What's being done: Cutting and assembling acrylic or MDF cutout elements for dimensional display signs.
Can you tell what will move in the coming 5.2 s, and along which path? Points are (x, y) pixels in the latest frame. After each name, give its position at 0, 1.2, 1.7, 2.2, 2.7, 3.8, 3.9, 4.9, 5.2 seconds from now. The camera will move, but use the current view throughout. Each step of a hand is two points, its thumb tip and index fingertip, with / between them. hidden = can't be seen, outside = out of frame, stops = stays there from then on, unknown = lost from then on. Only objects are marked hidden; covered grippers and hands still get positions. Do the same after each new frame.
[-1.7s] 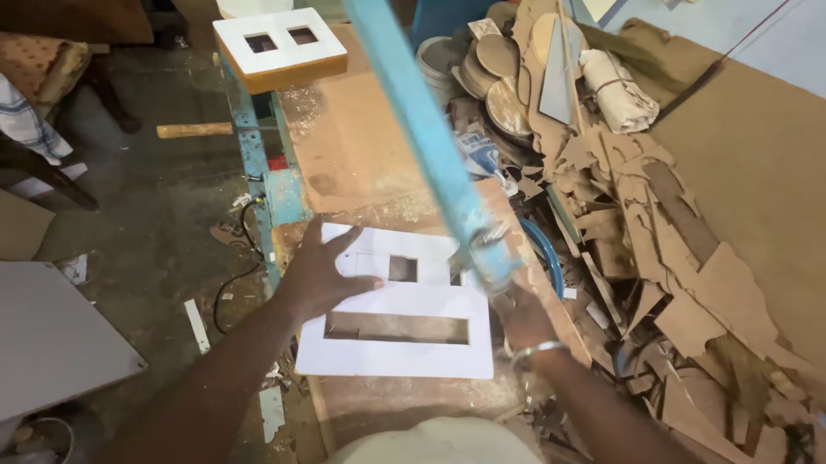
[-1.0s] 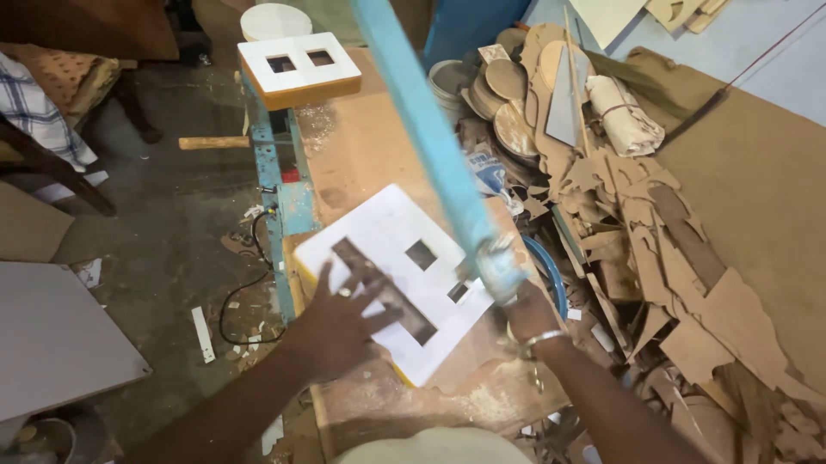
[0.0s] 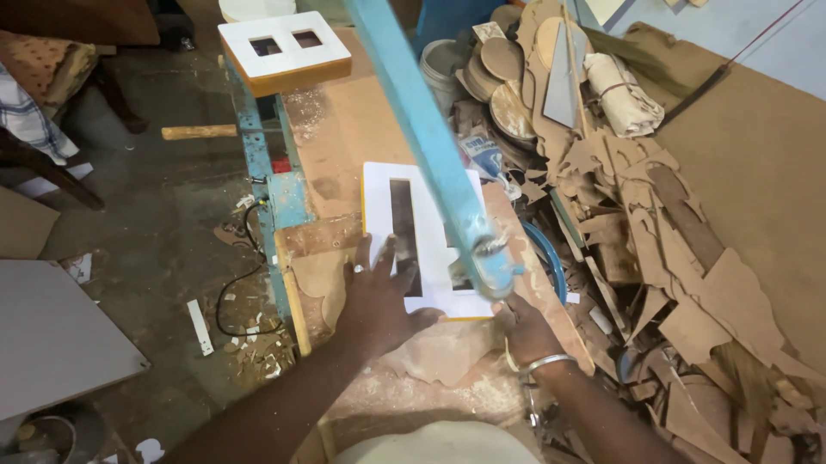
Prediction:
white cutout board with yellow edges: (423, 241) (463, 247) (504, 267) (504, 274) (506, 275) (506, 276) (507, 274) (505, 269) (504, 267)
left hand: (438, 317)/(413, 259) (424, 255)/(424, 219) (445, 230)/(419, 195) (450, 238)/(443, 202) (450, 239)/(444, 198) (451, 240)/(445, 200) (452, 239)/(447, 200) (454, 232)/(447, 197) (452, 230)/(450, 201)
right hand: (495, 310)/(494, 295) (485, 339)/(488, 300) (480, 344)/(483, 312) (542, 334)/(556, 281) (539, 332)/(557, 280) (542, 335)/(555, 287) (543, 335)/(556, 286) (540, 322)/(559, 275) (538, 321)/(551, 271)

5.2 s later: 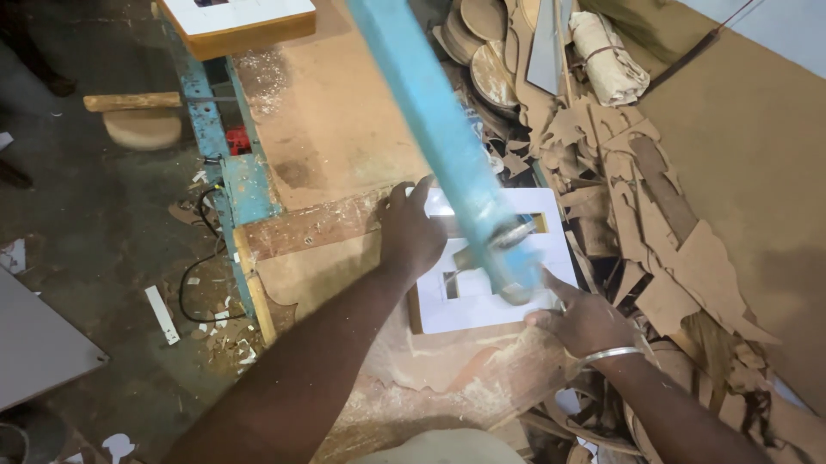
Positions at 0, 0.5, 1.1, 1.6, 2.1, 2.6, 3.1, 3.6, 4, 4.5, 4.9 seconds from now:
white cutout board with yellow edges: (490, 260) (491, 258) (492, 262) (493, 256) (493, 256) (493, 255) (491, 262) (489, 254) (490, 252) (483, 258) (444, 266)
left hand: (432, 220)/(429, 187) (436, 216)/(425, 182) (431, 226)/(428, 182) (430, 221)/(425, 178) (434, 217)/(425, 180) (432, 216)/(425, 185) (433, 218)/(425, 178) (431, 214)/(426, 173) (433, 213)/(424, 172) (415, 218)/(402, 183) (379, 270)/(341, 247)
right hand: (526, 319)/(539, 262) (526, 317)/(542, 261) (531, 321)/(543, 267) (531, 317)/(546, 267) (527, 316)/(546, 265) (527, 316)/(543, 260) (530, 321)/(541, 266) (528, 314)/(539, 258) (530, 312)/(540, 260) (515, 315)/(534, 272) (479, 373)/(501, 322)

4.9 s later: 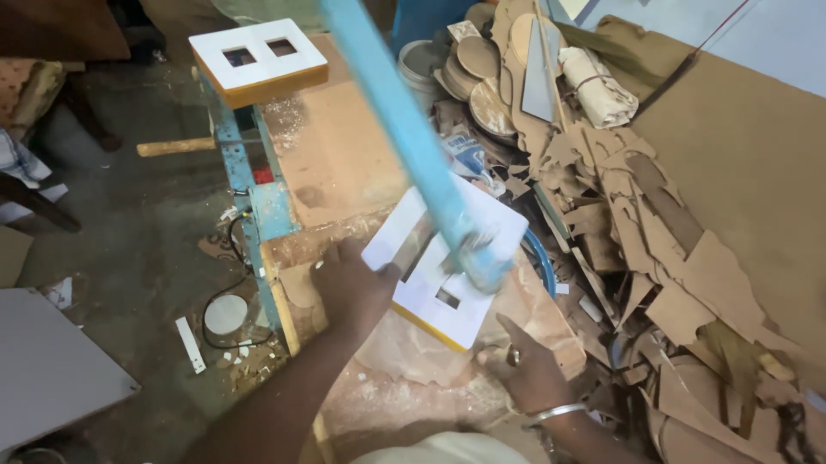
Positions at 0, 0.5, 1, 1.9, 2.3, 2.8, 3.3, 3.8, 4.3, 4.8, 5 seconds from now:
white cutout board with yellow edges: (445, 260) (388, 278) (385, 280) (396, 258) stops
steel open-ended wrench: hidden (505, 416) (505, 416) (563, 320) (546, 325) (556, 334) (562, 340) (561, 341) (561, 335) (583, 243) (564, 219)
left hand: (390, 267)/(358, 249) (337, 315)/(318, 327) (287, 271)/(284, 267) (296, 325)/(294, 329) (301, 344)/(283, 348) (374, 249)/(321, 220) (594, 228)/(554, 175) (622, 247)/(574, 196) (586, 208)/(526, 212) (541, 234)/(510, 233) (517, 239)/(494, 246)
right hand: (483, 361)/(502, 316) (468, 315)/(468, 302) (468, 320)/(468, 313) (598, 275)/(558, 266) (561, 298)/(524, 295) (564, 305)/(538, 322) (572, 305)/(550, 320) (575, 300)/(554, 320) (574, 299)/(553, 322) (676, 168)/(635, 186) (643, 129)/(608, 158)

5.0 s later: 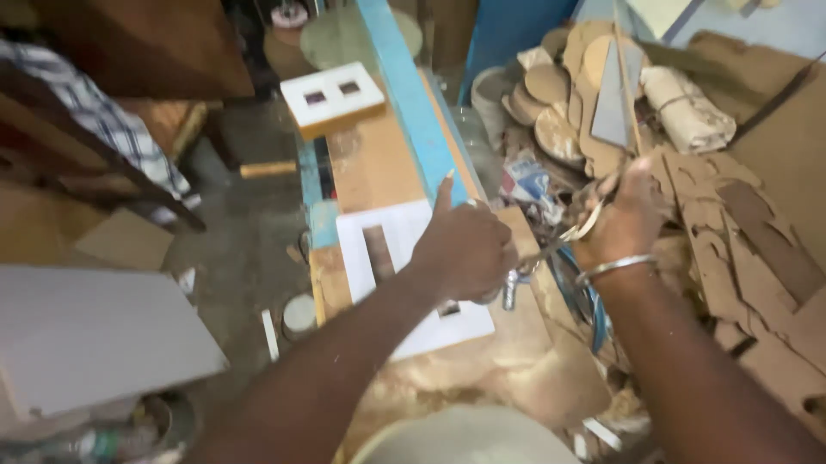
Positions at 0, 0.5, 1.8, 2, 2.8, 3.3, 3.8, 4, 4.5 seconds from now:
white cutout board with yellow edges: (408, 273) (408, 273) (408, 273) (408, 273) (408, 273) (408, 273) (407, 285) (412, 285) (416, 296)
steel open-ended wrench: (552, 247) (530, 224) (514, 222) (512, 221) (514, 250) (543, 315) (539, 380) (508, 402) (508, 402)
left hand: (502, 263)/(488, 268) (491, 263)/(476, 263) (504, 261)/(487, 272) (490, 268)/(484, 270) (484, 267)/(481, 276) (498, 245)/(489, 251) (418, 330)/(395, 300) (410, 369)/(401, 329) (412, 398)/(387, 356)
right hand: (651, 162)/(611, 189) (593, 155)/(566, 185) (565, 157)/(540, 191) (554, 159)/(532, 189) (550, 263)/(556, 266) (574, 373)/(586, 359) (543, 303)/(539, 286) (524, 310)/(522, 285) (490, 349)/(484, 331)

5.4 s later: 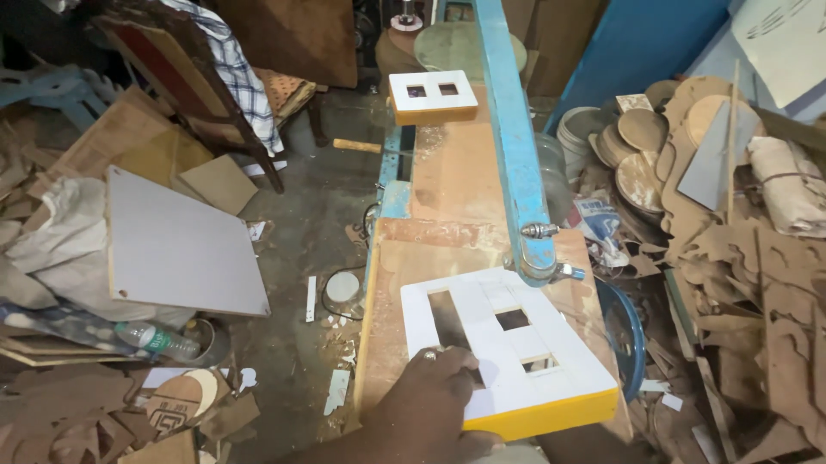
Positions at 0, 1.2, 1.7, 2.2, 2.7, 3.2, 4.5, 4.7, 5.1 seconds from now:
white cutout board with yellow edges: (498, 351) (499, 345) (500, 346) (463, 350) (459, 343) (444, 312) (451, 323) stops
left hand: (489, 452)/(471, 386) (501, 463)/(471, 400) outside/(467, 404) (425, 456)/(422, 400) (397, 424)/(408, 379) (383, 309)/(389, 284) (581, 278)/(616, 268) (576, 285)/(590, 281) (562, 291)/(606, 287)
right hand: (481, 394)/(480, 374) (491, 452)/(492, 420) (489, 430)/(490, 396) (509, 368)/(509, 327) (536, 318)/(536, 302) (560, 332)/(563, 303) (521, 309)/(547, 269) (524, 304)/(545, 274) (545, 291)/(560, 276)

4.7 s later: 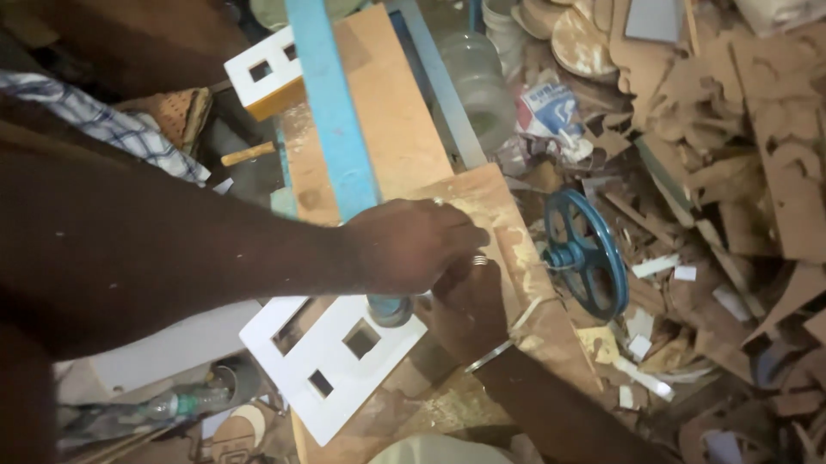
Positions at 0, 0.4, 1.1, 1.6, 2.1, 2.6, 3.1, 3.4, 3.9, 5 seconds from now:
steel open-ended wrench: (486, 356) (486, 356) (486, 356) (486, 356) (486, 356) (486, 356) (486, 356) (486, 356) hidden (524, 318)
left hand: (448, 268)/(466, 254) (434, 281)/(482, 257) (441, 291)/(484, 254) (449, 278)/(482, 254) (453, 270)/(501, 246) (453, 273)/(491, 249) (452, 274)/(493, 241) (458, 273)/(492, 239) (439, 273)/(475, 250) (434, 270)/(460, 248)
right hand: (415, 298)/(420, 261) (417, 287)/(429, 264) (419, 280)/(434, 256) (440, 290)/(432, 274) (457, 273)/(446, 260) (453, 310)/(438, 279) (458, 290)/(455, 262) (443, 301)/(441, 283) (449, 317)/(456, 287) (522, 271)/(530, 254)

